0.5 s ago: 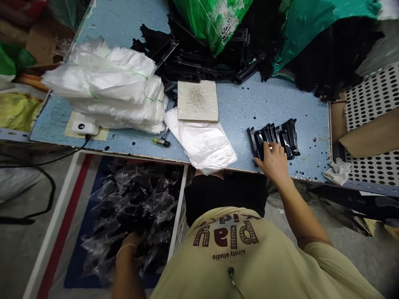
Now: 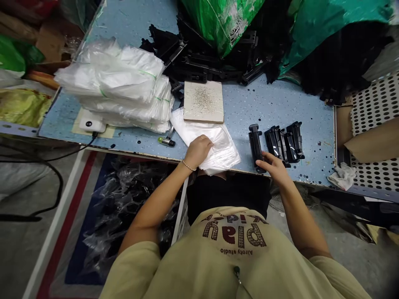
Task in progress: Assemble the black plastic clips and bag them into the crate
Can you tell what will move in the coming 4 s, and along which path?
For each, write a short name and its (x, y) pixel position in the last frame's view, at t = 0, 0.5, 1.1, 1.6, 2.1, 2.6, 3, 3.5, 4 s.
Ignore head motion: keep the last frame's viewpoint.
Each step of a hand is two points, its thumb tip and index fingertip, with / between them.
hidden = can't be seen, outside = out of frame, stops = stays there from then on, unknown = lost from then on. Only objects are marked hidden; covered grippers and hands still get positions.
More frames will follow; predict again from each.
black plastic clip: (256, 147) (227, 158) (231, 157) (232, 144) hidden hidden hidden hidden hidden
clear plastic bag: (215, 149) (211, 151) (211, 149) (232, 139) hidden hidden hidden hidden hidden
black plastic clip: (274, 143) (274, 143) (274, 143) (274, 143) (274, 143) (255, 140) (248, 136) (243, 147) (228, 159)
left hand: (213, 144)/(212, 147) (210, 144)/(208, 144) (196, 139)/(205, 136) (224, 176)/(235, 158) unknown
right hand: (256, 160)/(255, 153) (236, 162)/(225, 169) (239, 158)/(224, 168) (224, 166)/(226, 156) (242, 167)/(235, 156) (264, 146)/(254, 138) (247, 148)/(258, 136) (250, 160)/(243, 162) (237, 165)/(226, 170)

